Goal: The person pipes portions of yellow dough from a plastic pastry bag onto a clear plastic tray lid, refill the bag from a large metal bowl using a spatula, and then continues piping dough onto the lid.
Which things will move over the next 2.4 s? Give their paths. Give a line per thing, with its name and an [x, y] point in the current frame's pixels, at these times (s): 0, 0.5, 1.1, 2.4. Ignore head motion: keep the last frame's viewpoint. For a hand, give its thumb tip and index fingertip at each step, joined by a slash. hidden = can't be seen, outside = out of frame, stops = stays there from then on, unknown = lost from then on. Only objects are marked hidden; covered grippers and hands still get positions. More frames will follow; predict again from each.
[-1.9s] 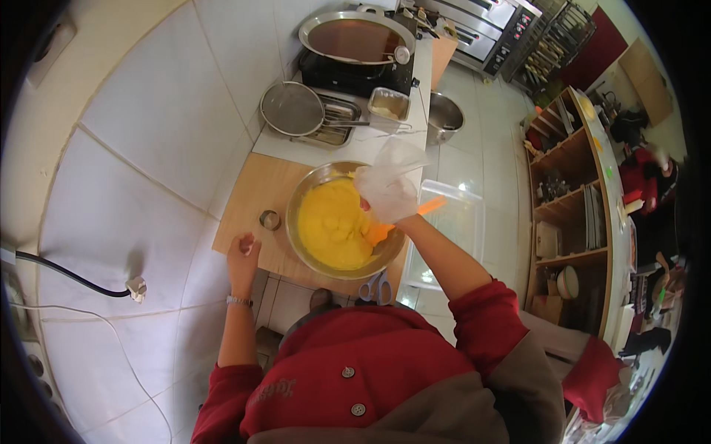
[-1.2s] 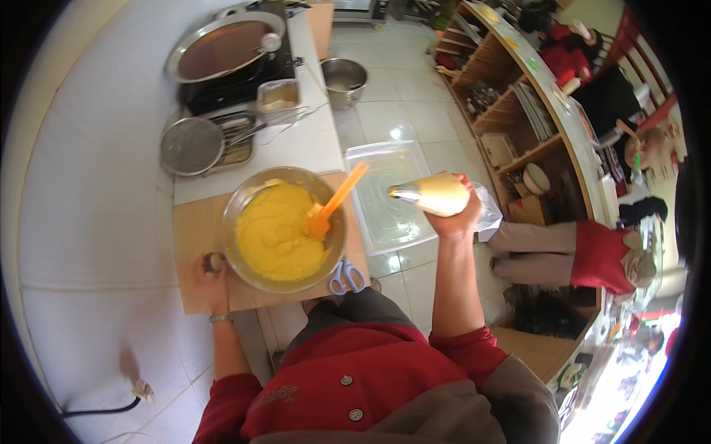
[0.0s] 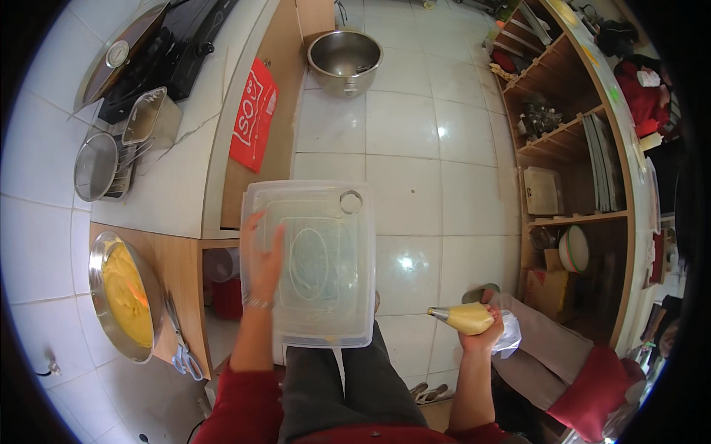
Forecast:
piping bag of yellow dough: [473, 320] [463, 315] [463, 323] [454, 261]
small metal ring cutter: [351, 202] [351, 202] [351, 202] [347, 240]
clear plastic tray lid: [310, 263] [322, 266] [334, 282] [321, 303]
left hand: [282, 230]/[262, 214] [252, 282]/[269, 281] [288, 272]/[302, 272] [355, 254]/[338, 231]
right hand: [494, 306]/[493, 316] [483, 295]/[481, 312] [487, 300]/[480, 322] [507, 239]/[486, 262]

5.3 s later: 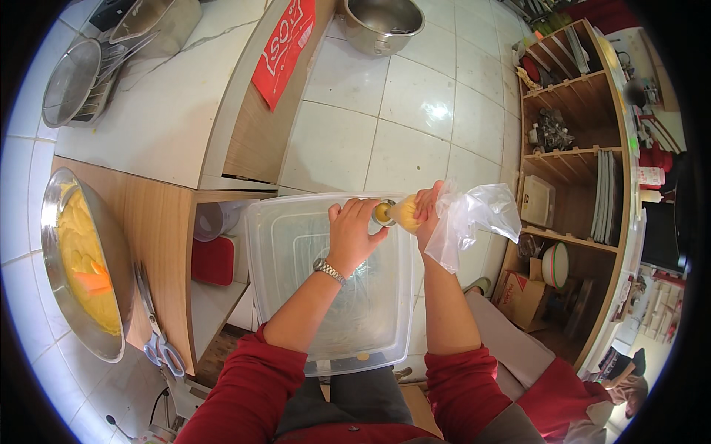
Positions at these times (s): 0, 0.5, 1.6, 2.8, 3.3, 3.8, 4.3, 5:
piping bag of yellow dough: [428, 215] [447, 217] [428, 214] [392, 209] [392, 209] [433, 210] [444, 215] [357, 216]
small metal ring cutter: [384, 213] [387, 214] [357, 212] [352, 212] [352, 213] [353, 216] [322, 215] [320, 215]
left hand: [385, 229]/[379, 205] [386, 230]/[380, 205] [361, 229]/[350, 206] [361, 229]/[351, 205] [361, 229]/[351, 204] [360, 232]/[348, 206] [333, 231]/[319, 206] [336, 230]/[323, 204]
right hand: [439, 184]/[427, 211] [484, 195]/[467, 219] [482, 186]/[457, 221] [401, 171]/[395, 204] [406, 174]/[395, 194] [480, 186]/[468, 212] [489, 193]/[480, 219] [373, 183]/[363, 205]

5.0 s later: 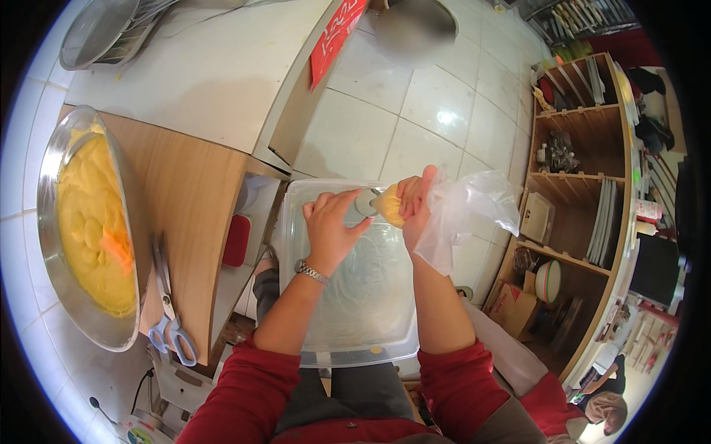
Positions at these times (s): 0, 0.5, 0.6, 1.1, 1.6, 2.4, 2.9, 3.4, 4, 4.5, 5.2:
piping bag of yellow dough: [411, 206] [400, 203] [401, 203] [401, 204] [402, 204] [451, 216] [457, 231] [411, 269] [403, 206] [370, 196] [385, 194]
small metal ring cutter: [368, 202] [367, 204] [367, 203] [367, 203] [367, 203] [362, 205] [337, 201] stops
left hand: [367, 220]/[360, 192] [367, 220]/[360, 193] [368, 220]/[361, 193] [368, 220]/[361, 192] [368, 219]/[361, 192] [366, 224]/[351, 194] [343, 220]/[322, 190] [404, 281]/[398, 250] [339, 245]/[317, 206] [350, 239]/[324, 205] [347, 227]/[326, 199]
right hand: [433, 177]/[416, 197] [417, 166]/[409, 201] [416, 166]/[408, 199] [414, 175]/[405, 186] [417, 175]/[409, 186] [488, 200]/[480, 224] [498, 214]/[489, 240] [439, 244]/[421, 263] [436, 167]/[422, 213] [374, 181]/[369, 169] [403, 184]/[387, 166]

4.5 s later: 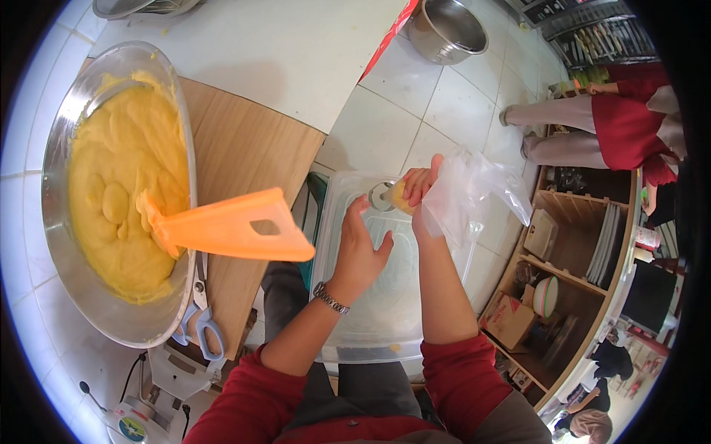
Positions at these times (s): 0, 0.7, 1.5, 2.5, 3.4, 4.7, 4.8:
piping bag of yellow dough: [423, 195] [423, 195] [419, 195] [480, 236] [451, 215] [423, 209] [423, 209]
small metal ring cutter: [382, 196] [383, 196] [378, 197] [358, 198] [356, 192] hidden hidden
left hand: [388, 236]/[367, 199] [386, 223]/[371, 193] [386, 215]/[373, 184] [359, 217]/[355, 191] [369, 264]/[367, 249] [357, 289]/[355, 279] unknown
right hand: [430, 181]/[423, 169] [442, 188]/[428, 168] [437, 179]/[424, 163] [531, 224]/[513, 251] [498, 186]/[477, 224] [391, 167]/[398, 149] [404, 166]/[400, 149]

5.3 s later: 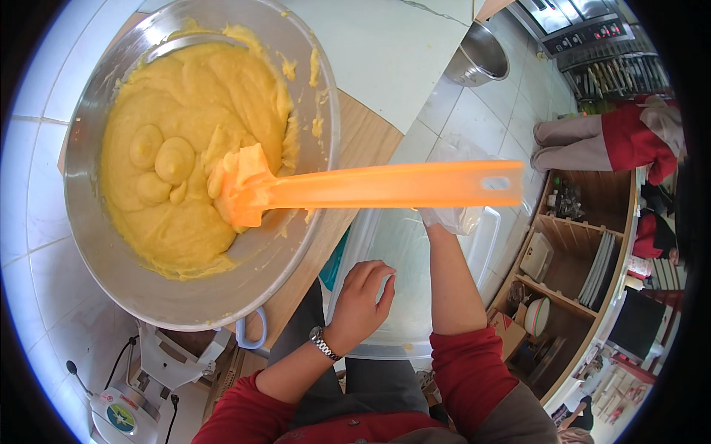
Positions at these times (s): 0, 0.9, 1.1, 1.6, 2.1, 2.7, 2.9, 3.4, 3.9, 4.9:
piping bag of yellow dough: [450, 216] [489, 237] [499, 254] [513, 290] [513, 306] [483, 318] [492, 336] [505, 316] [506, 267] [493, 261]
small metal ring cutter: hidden [391, 192] [389, 191] [449, 256] [457, 244] [476, 247] [476, 247] [476, 247] [459, 245] [460, 245]
left hand: [390, 282]/[390, 272] [385, 216]/[387, 206] [383, 213]/[385, 207] [432, 272]/[439, 269] [446, 258]/[451, 257] [470, 342]/[492, 298] [477, 343]/[492, 316] [495, 329]/[510, 303] [452, 263]/[463, 231] [454, 261]/[466, 236]
right hand: [433, 176]/[433, 162] [512, 228]/[506, 249] [524, 243]/[515, 265] [536, 281]/[528, 301] [536, 298]/[528, 316] [467, 329]/[468, 305] [469, 345]/[468, 326] [503, 298]/[493, 298] [522, 255]/[504, 268] [506, 248]/[488, 259]

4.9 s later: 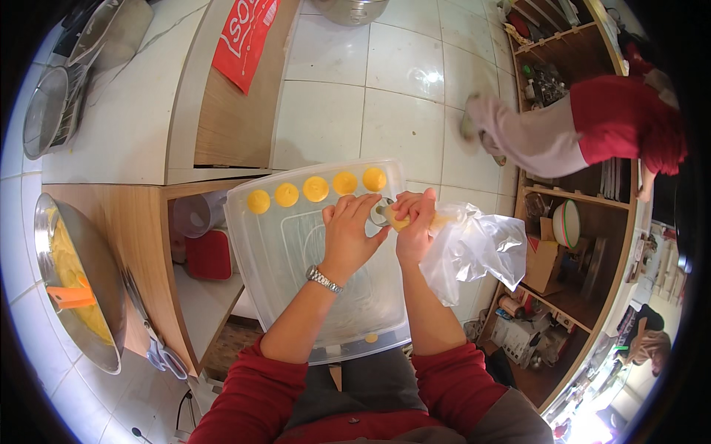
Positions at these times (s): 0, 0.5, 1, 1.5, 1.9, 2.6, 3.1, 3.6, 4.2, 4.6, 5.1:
piping bag of yellow dough: [420, 219] [420, 219] [421, 220] [430, 221] [456, 225] [420, 220] [446, 221] [418, 228] [389, 224] stops
small metal ring cutter: [382, 211] [382, 211] [382, 211] [381, 212] [371, 215] [360, 217] stops
left hand: [384, 231]/[379, 199] [381, 230]/[379, 198] [383, 230]/[380, 197] [385, 230]/[381, 197] [375, 235]/[366, 204] unknown
right hand: [432, 195]/[413, 219] [427, 196]/[412, 218] [431, 195]/[414, 221] [447, 198]/[431, 222] [496, 211]/[474, 234] [433, 194]/[419, 221] [480, 203]/[463, 227] [446, 203]/[430, 232] [384, 201]/[383, 223] stops

